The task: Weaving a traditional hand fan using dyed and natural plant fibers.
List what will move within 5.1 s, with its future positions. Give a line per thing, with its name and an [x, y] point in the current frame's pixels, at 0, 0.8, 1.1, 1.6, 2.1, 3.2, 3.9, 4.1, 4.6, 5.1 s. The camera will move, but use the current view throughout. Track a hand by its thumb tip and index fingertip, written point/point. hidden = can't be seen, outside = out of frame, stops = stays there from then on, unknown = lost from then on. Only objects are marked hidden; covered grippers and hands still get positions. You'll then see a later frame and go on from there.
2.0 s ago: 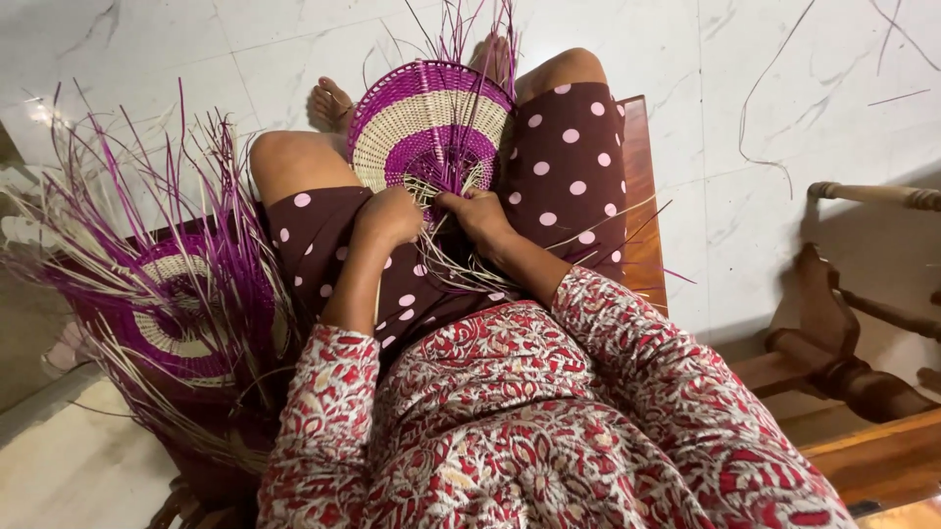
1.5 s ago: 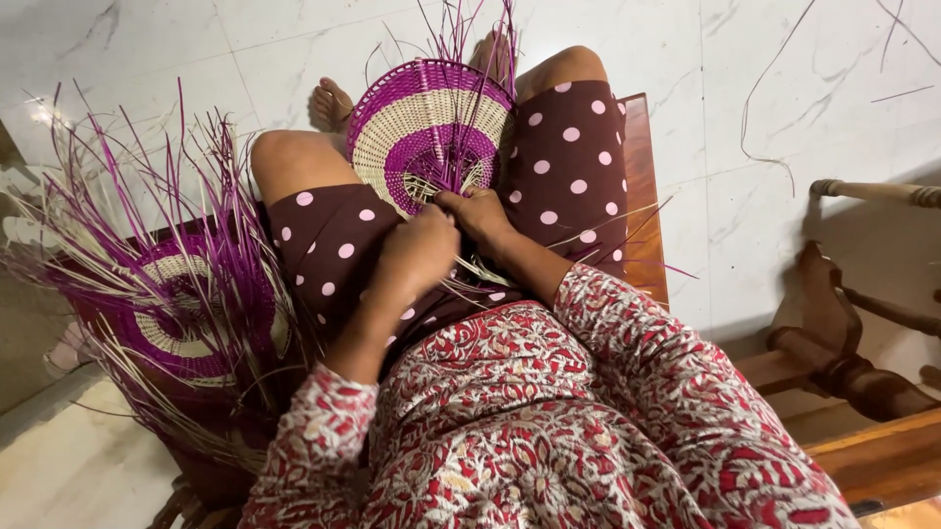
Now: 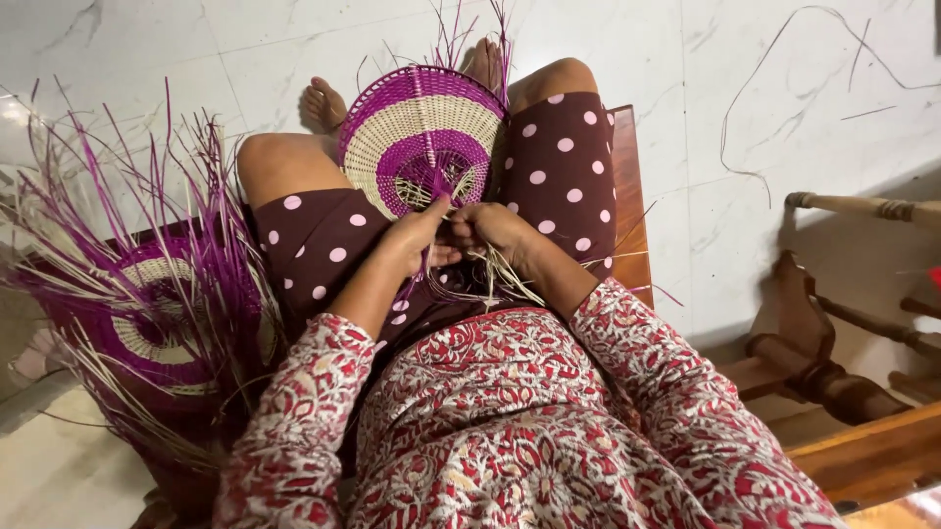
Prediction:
left hand: [449, 192]/[437, 220] [446, 206]/[437, 223] [449, 205]/[451, 219] [443, 215]/[435, 229] [443, 203]/[447, 223] [461, 207]/[452, 203] [440, 198]/[435, 203] [440, 204]/[440, 209] [452, 216]/[449, 218] [444, 224]/[440, 216]
right hand: [456, 219]/[462, 221] [550, 302]/[568, 308] [468, 221]/[471, 217] [452, 216]/[463, 215] [450, 163]/[459, 191] [447, 198]/[447, 205] [464, 215]/[471, 208] [457, 220]/[469, 221] [452, 261]/[453, 257] [441, 239]/[420, 192]

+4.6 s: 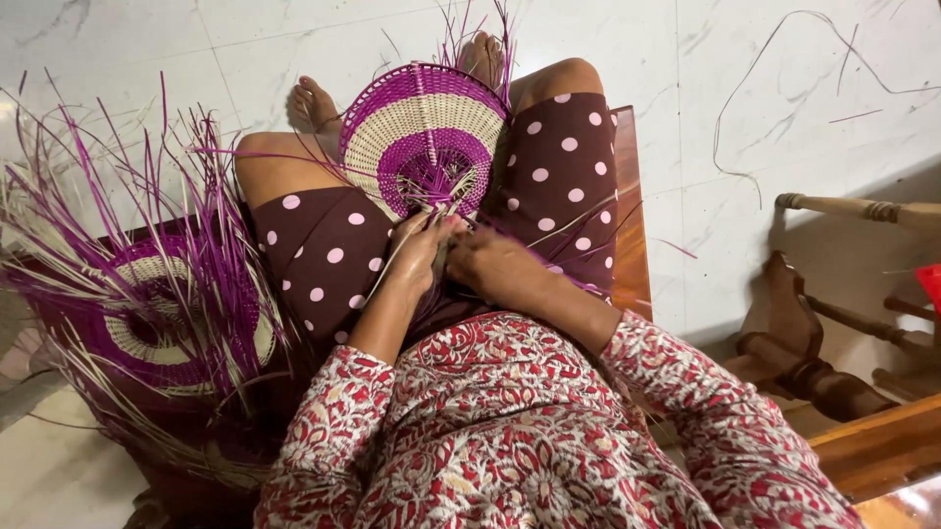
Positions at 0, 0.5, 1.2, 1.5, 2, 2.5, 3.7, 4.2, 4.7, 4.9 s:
purple and cream woven hand fan: [425, 132] [425, 132] [424, 135] [427, 135] [419, 98] stops
left hand: [451, 217]/[448, 218] [444, 224]/[440, 216] [445, 209]/[437, 223] [446, 206]/[435, 223] [438, 162]/[432, 181] [438, 161]/[434, 180] [424, 187]/[435, 195] [427, 194]/[436, 200] stops
right hand: [453, 262]/[454, 257] [442, 239]/[421, 193] [431, 199]/[470, 187] [444, 225]/[458, 244] [430, 177]/[446, 181] [433, 171]/[445, 174] [445, 184]/[453, 189] [447, 193]/[449, 194] [443, 195]/[443, 199] [442, 189]/[444, 191]

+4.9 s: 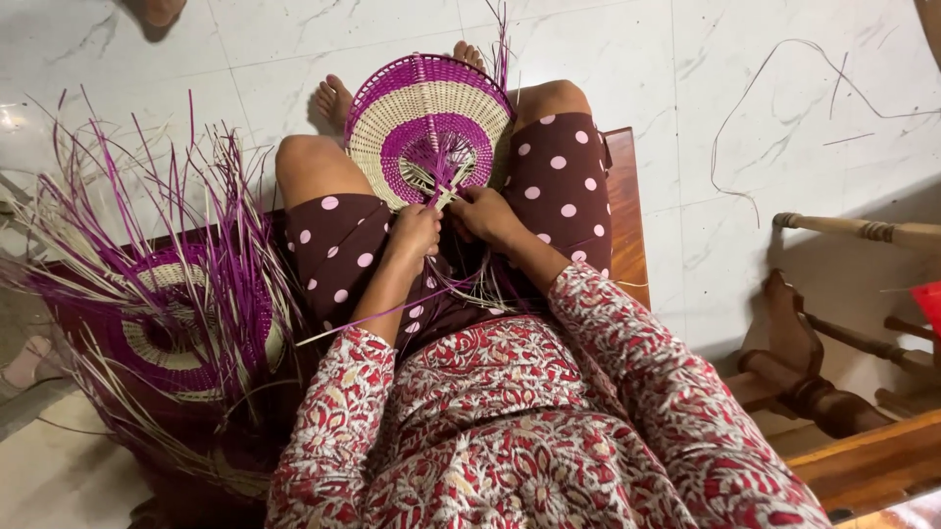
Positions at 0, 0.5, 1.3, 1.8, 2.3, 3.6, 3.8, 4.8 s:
left hand: [436, 212]/[441, 214] [435, 206]/[444, 217] [431, 214]/[444, 231] [398, 299]/[389, 312] [443, 199]/[437, 214] [420, 188]/[407, 197] [436, 203]/[421, 210] [476, 266]/[476, 265]

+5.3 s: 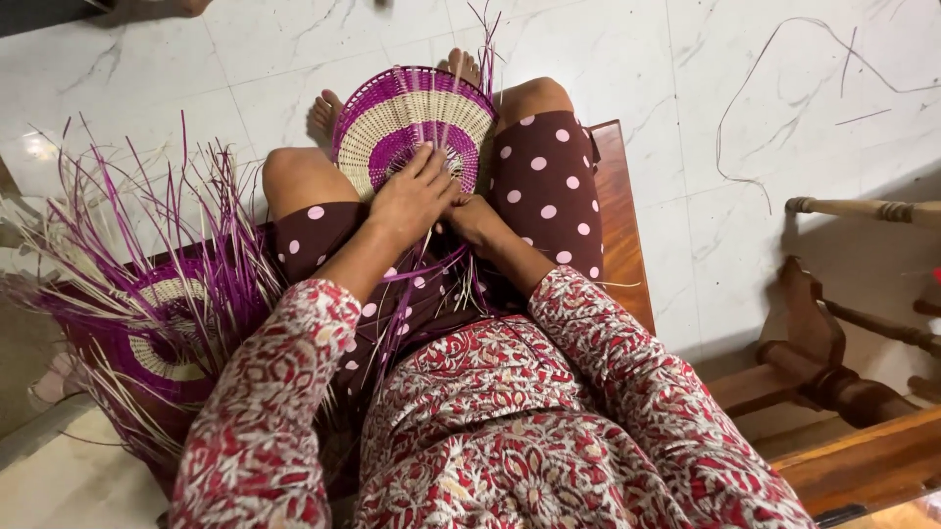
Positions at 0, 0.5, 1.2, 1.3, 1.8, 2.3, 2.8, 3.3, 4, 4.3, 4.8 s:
left hand: [437, 203]/[450, 186] [432, 241]/[428, 243] [429, 208]/[421, 219] [426, 214]/[418, 225] [439, 204]/[432, 219] [435, 201]/[441, 216] [440, 205]/[446, 210] [438, 209]/[445, 215] [437, 210]/[444, 210] [439, 206]/[446, 210] [435, 201]/[437, 217]
right hand: [430, 205]/[432, 210] [432, 208]/[436, 215] [437, 208]/[440, 212] [437, 208]/[439, 212] [443, 208]/[442, 215] [459, 234]/[459, 233] [462, 230]/[483, 234] [456, 212]/[463, 217] [446, 219]/[458, 224] [423, 188]/[433, 199] [448, 191]/[452, 195]

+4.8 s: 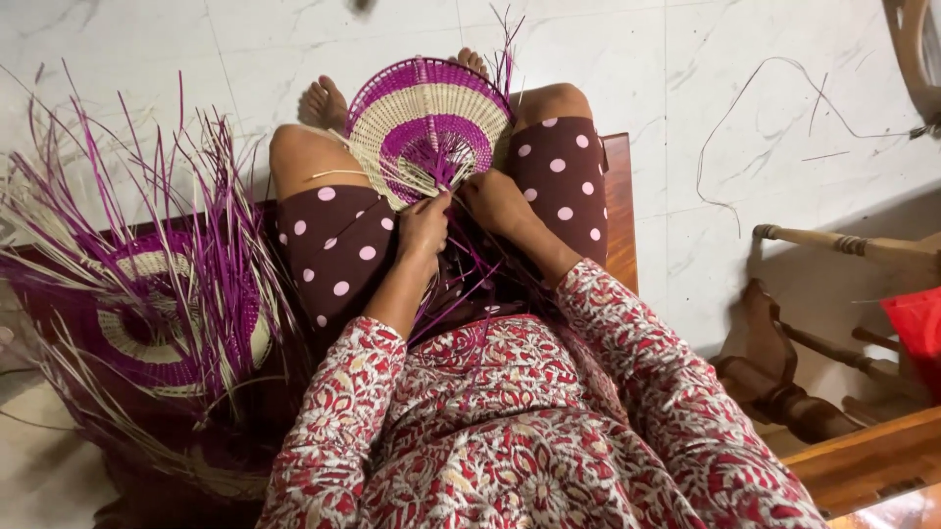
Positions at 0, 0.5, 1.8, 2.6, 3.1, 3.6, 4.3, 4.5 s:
right hand: [460, 185]/[461, 190] [461, 195]/[466, 199] [457, 235]/[462, 246] [478, 233]/[468, 232] [458, 192]/[463, 198] [458, 193]/[459, 200] [445, 203]/[452, 209] [444, 204]/[452, 213]

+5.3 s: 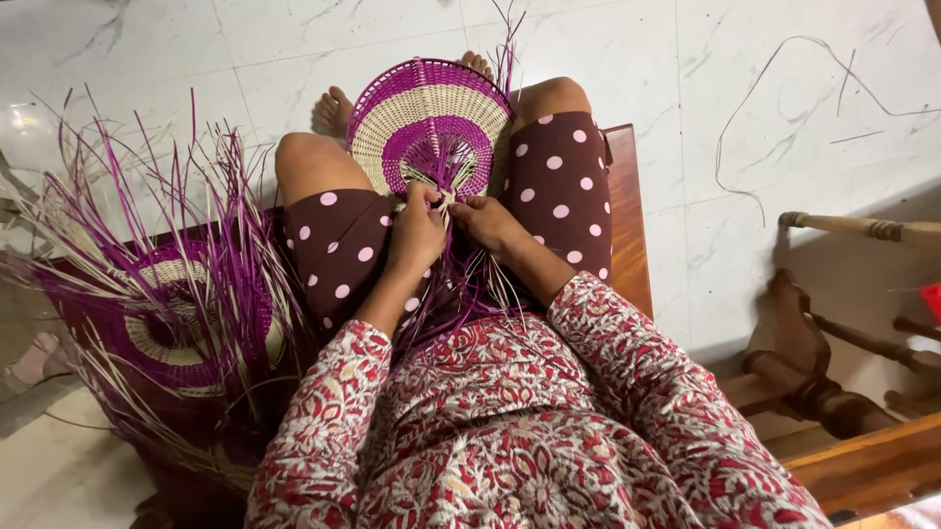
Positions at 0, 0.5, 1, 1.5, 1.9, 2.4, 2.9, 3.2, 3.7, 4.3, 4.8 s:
left hand: [434, 213]/[437, 204] [443, 211]/[440, 206] [443, 228]/[445, 228] [458, 191]/[454, 194] [429, 147]/[444, 156] [445, 212]/[443, 211] [465, 242]/[459, 236] [482, 258]/[476, 255] [464, 211]/[467, 193] [452, 240]/[448, 233] [448, 215]/[441, 228]

